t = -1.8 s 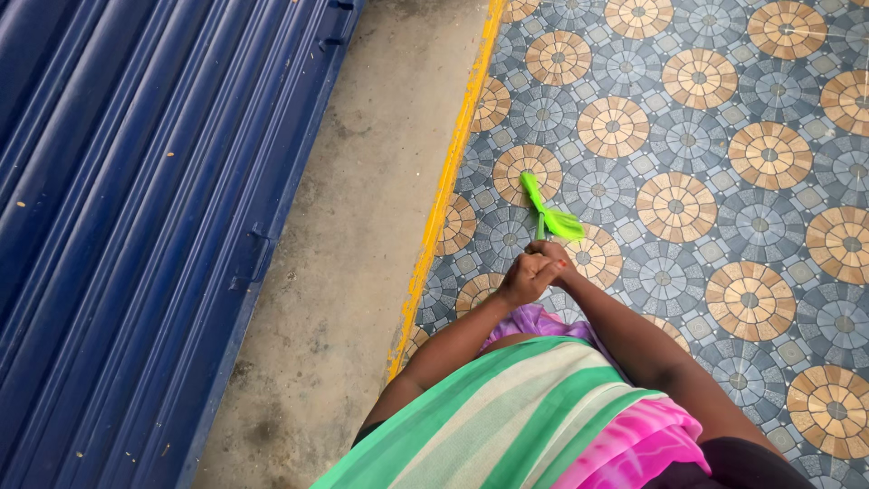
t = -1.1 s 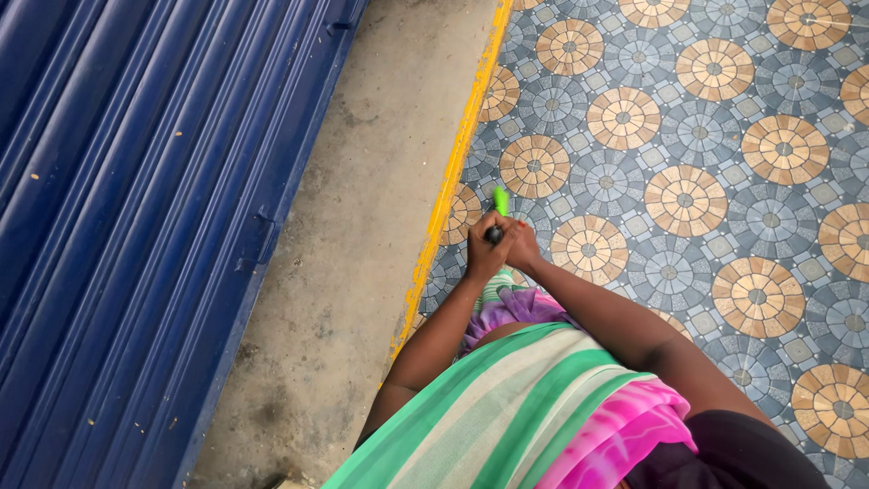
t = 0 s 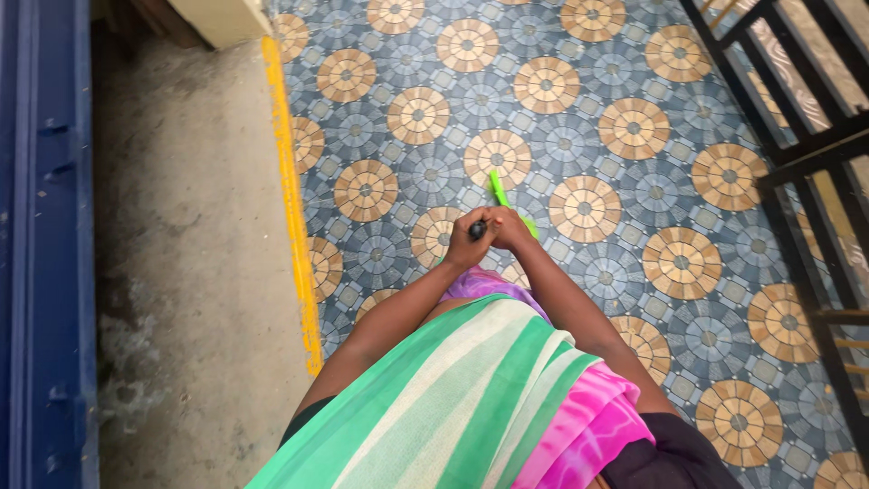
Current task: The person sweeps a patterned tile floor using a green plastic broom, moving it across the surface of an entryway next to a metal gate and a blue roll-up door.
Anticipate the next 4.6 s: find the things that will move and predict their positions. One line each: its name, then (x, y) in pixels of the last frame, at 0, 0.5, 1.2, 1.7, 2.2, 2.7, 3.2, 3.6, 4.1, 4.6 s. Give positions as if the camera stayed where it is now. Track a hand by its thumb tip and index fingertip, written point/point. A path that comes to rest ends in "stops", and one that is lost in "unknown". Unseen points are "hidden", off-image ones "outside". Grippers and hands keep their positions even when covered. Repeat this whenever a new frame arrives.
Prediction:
green plastic broom: (500, 201) (564, 242) (330, 202) (296, 185) (422, 168) (553, 219) (477, 201) (399, 214) (487, 194) (586, 250)
left hand: (500, 223)/(488, 228) (504, 256)/(501, 256) (384, 236)/(370, 240) (385, 229)/(369, 233) (476, 249)/(468, 239) (482, 223)/(479, 226) (468, 246)/(455, 250) (455, 257)/(439, 258) (517, 259)/(503, 252) (525, 287)/(521, 283)
right hand: (482, 234)/(482, 225) (502, 254)/(511, 248) (347, 233)/(338, 223) (347, 233)/(338, 226) (452, 222)/(447, 210) (500, 229)/(503, 220) (461, 233)/(451, 220) (406, 252)/(401, 246) (479, 239)/(479, 229) (519, 256)/(517, 261)

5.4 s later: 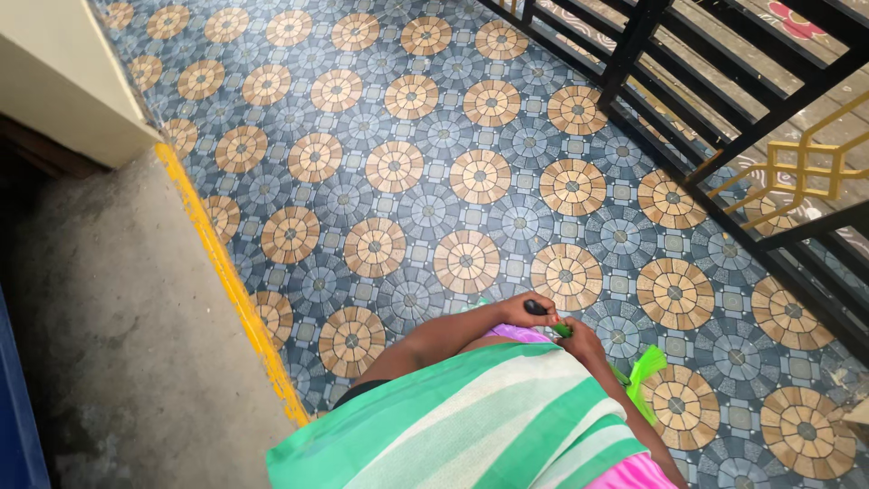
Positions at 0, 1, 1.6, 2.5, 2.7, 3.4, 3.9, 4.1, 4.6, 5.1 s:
green plastic broom: (622, 379) (320, 376) (284, 416) (479, 361) (530, 401) (392, 368) (361, 462) (365, 414) (529, 306) (598, 371)
left hand: (559, 323)/(552, 324) (412, 380)/(396, 382) (376, 391)/(375, 387) (445, 424)/(441, 414) (450, 402)/(450, 399) (425, 439)/(413, 449) (444, 423)/(430, 422) (456, 401)/(442, 399) (534, 396)/(521, 387) (533, 350)/(529, 349)
right hand: (551, 340)/(558, 324) (376, 396)/(357, 387) (360, 398)/(346, 389) (449, 400)/(446, 381) (459, 407)/(460, 382) (399, 411)/(392, 403) (394, 404)/(381, 407) (407, 386)/(397, 390) (522, 335)/(515, 328) (539, 343)/(534, 336)

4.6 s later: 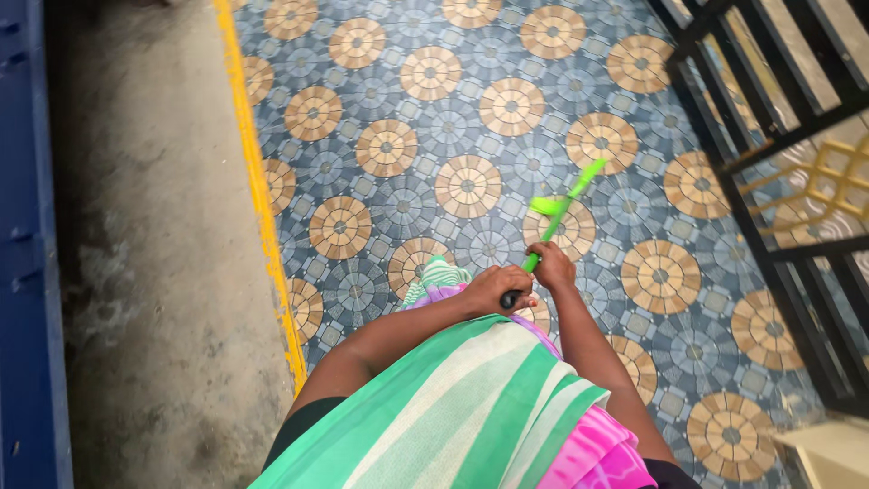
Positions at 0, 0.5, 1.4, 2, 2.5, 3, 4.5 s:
green plastic broom: (551, 230) (601, 307) (303, 160) (341, 144) (507, 117) (560, 226) (536, 54)
left hand: (535, 308)/(524, 299) (544, 269)/(540, 269) (378, 202)/(370, 199) (425, 175)/(415, 168) (484, 188)/(478, 178) (491, 172)/(488, 177) (575, 132)/(572, 123)
right hand: (533, 262)/(529, 255) (549, 273)/(546, 266) (343, 200)/(333, 190) (392, 175)/(385, 166) (489, 177)/(487, 162) (495, 199)/(503, 199) (576, 100)/(551, 89)

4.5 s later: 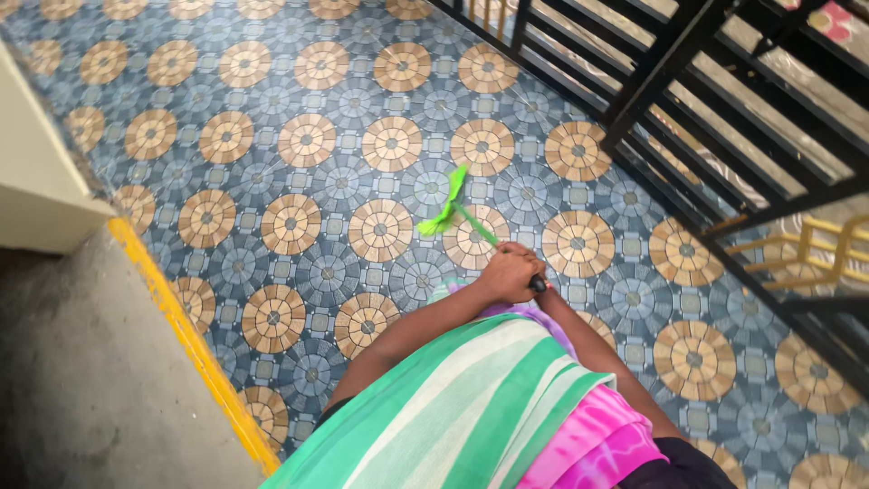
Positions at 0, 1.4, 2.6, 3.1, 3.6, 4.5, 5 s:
green plastic broom: (470, 220) (604, 224) (458, 187) (634, 163) (494, 199) outside (290, 358)
left hand: (542, 288)/(535, 276) (558, 263)/(552, 251) (533, 229)/(516, 228) (633, 221)/(621, 215) (522, 249)/(506, 247) (319, 463)/(302, 486) (358, 368)/(347, 378)
right hand: (528, 254)/(498, 245) (552, 242)/(553, 229) (484, 225)/(477, 220) (602, 209)/(597, 194) (493, 242)/(488, 228) (314, 470)/(307, 473) (339, 367)/(329, 361)

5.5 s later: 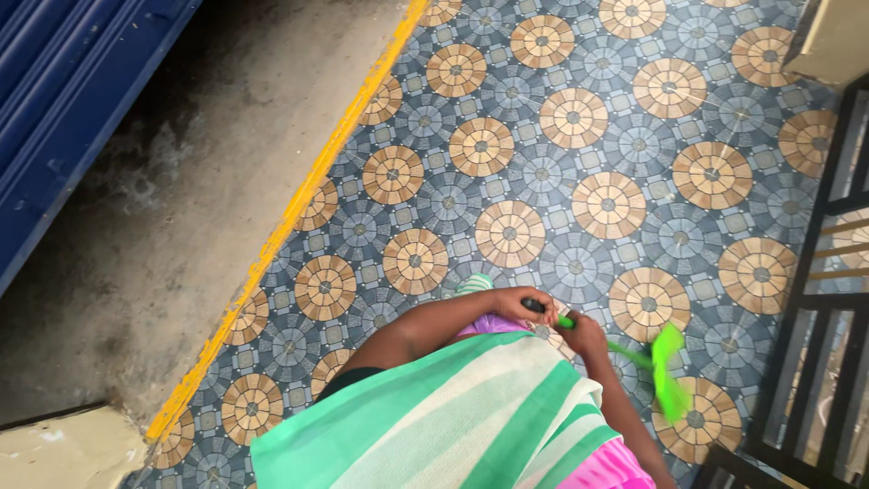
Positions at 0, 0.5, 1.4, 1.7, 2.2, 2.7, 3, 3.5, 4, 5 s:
green plastic broom: (627, 353) (627, 355) (287, 295) (309, 310) (435, 234) (583, 284) (600, 366) (522, 329) (341, 294) (567, 402)
left hand: (545, 322)/(544, 320) (578, 281)/(560, 293) (380, 292)/(366, 294) (412, 292)/(400, 291) (498, 319)/(488, 308) (544, 327)/(534, 319) (546, 293)/(537, 302) (455, 304)/(443, 310) (381, 331)/(363, 338) (486, 431)/(477, 418)
right hand: (549, 324)/(564, 318) (550, 303)/(561, 300) (344, 311)/(337, 307) (369, 293)/(361, 288) (464, 281)/(461, 272) (544, 304)/(549, 288) (533, 314)/(544, 303) (456, 311)/(466, 298) (357, 331)/(353, 322) (515, 396)/(521, 387)

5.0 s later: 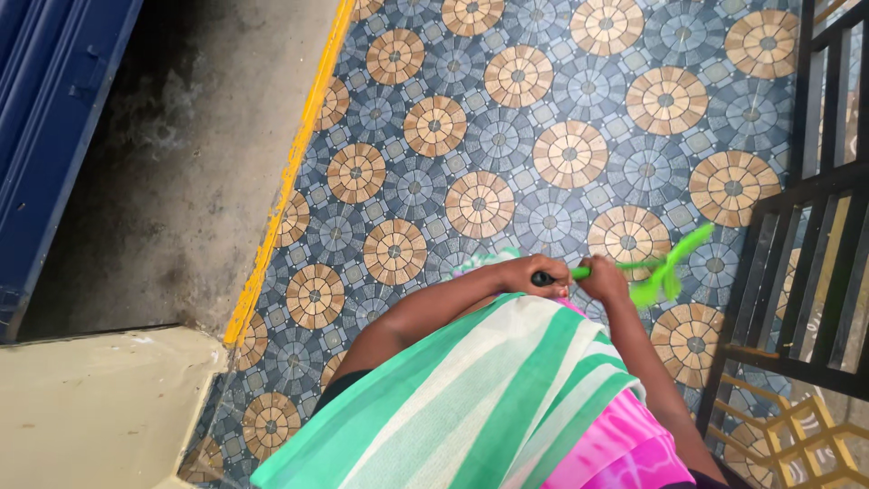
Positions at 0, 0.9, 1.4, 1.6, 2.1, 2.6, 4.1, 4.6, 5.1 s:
green plastic broom: (635, 265) (361, 239) (513, 233) (577, 252) (668, 310) (584, 308) (665, 297) (587, 261) (373, 245)
left hand: (564, 297)/(552, 289) (404, 285)/(382, 288) (555, 341)/(543, 322) (591, 369)/(582, 345) (592, 330)/(588, 326) (553, 347)/(536, 343) (631, 388)/(617, 368) (559, 338)/(545, 325) (468, 298)/(457, 292)
right hand: (574, 276)/(579, 269) (381, 278)/(372, 270) (521, 280)/(516, 267) (571, 296)/(566, 284) (602, 311)/(604, 303) (531, 316)/(530, 303) (620, 331)/(622, 315) (555, 298)/(551, 283) (428, 275)/(415, 263)

